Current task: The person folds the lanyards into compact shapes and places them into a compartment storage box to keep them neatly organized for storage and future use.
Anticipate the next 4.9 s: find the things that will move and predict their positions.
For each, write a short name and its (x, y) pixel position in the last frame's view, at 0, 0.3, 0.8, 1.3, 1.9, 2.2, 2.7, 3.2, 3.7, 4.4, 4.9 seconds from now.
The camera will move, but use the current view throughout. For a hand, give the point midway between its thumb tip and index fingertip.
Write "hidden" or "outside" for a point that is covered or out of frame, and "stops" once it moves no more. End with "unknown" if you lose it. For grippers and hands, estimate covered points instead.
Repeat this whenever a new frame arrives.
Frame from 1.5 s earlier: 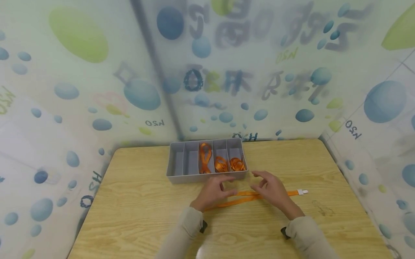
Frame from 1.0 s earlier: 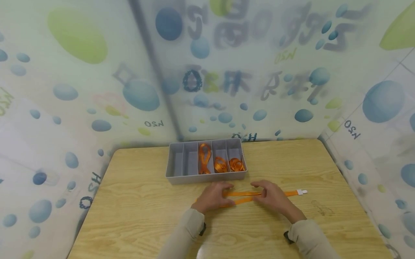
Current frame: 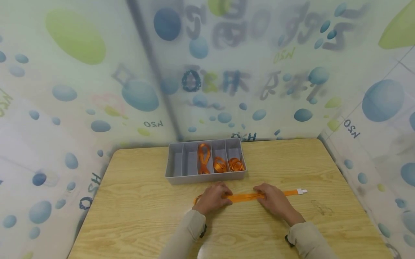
orange lanyard with white clip: (245, 197) (245, 198) (245, 199) (245, 198) (245, 195) (245, 192) (247, 188) (247, 185) (249, 183) stops
left hand: (230, 199) (230, 201) (229, 202) (230, 201) (231, 201) (232, 201) (234, 199) (234, 193) (239, 194) (241, 194) (244, 195)
right hand: (252, 194) (252, 195) (252, 196) (252, 197) (250, 190) (251, 187) (251, 185) (251, 181) (251, 177) (249, 174) (249, 171)

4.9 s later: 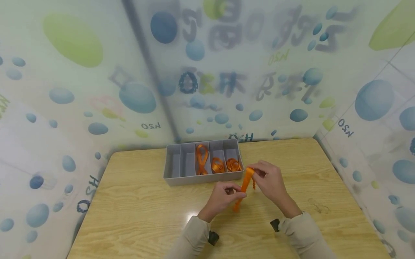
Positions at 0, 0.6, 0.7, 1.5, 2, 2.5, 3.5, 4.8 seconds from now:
orange lanyard with white clip: (247, 180) (244, 178) (243, 178) (241, 179) (241, 178) (241, 178) (236, 174) (233, 171)
left hand: (241, 194) (240, 190) (240, 188) (240, 186) (241, 187) (236, 178) (226, 156) (227, 153)
right hand: (246, 170) (241, 169) (240, 168) (236, 168) (237, 169) (235, 172) (234, 180) (231, 179)

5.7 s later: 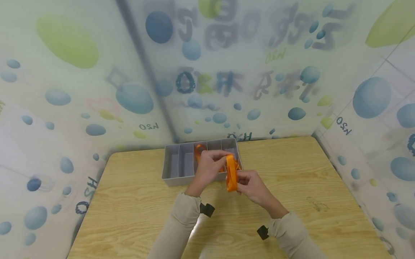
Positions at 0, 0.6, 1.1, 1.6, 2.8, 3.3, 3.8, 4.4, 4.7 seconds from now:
orange lanyard with white clip: (231, 173) (231, 174) (232, 177) (235, 178) (241, 170) (242, 167) (241, 167) (239, 165) (238, 165)
left hand: (229, 156) (227, 156) (226, 160) (230, 165) (235, 169) (236, 170) (234, 170) (238, 173) (236, 174)
right hand: (225, 182) (224, 184) (225, 182) (227, 180) (236, 172) (236, 168) (235, 167) stops

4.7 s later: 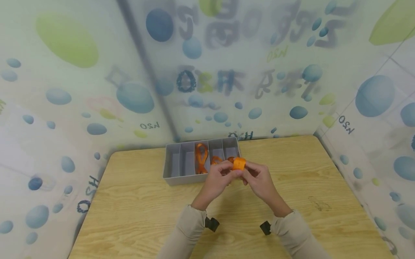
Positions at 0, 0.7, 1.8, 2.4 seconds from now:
orange lanyard with white clip: (239, 165) (237, 165) (209, 154) (187, 156)
left hand: (237, 174) (232, 175) (207, 159) (184, 160)
right hand: (234, 169) (237, 170) (238, 161) (237, 165)

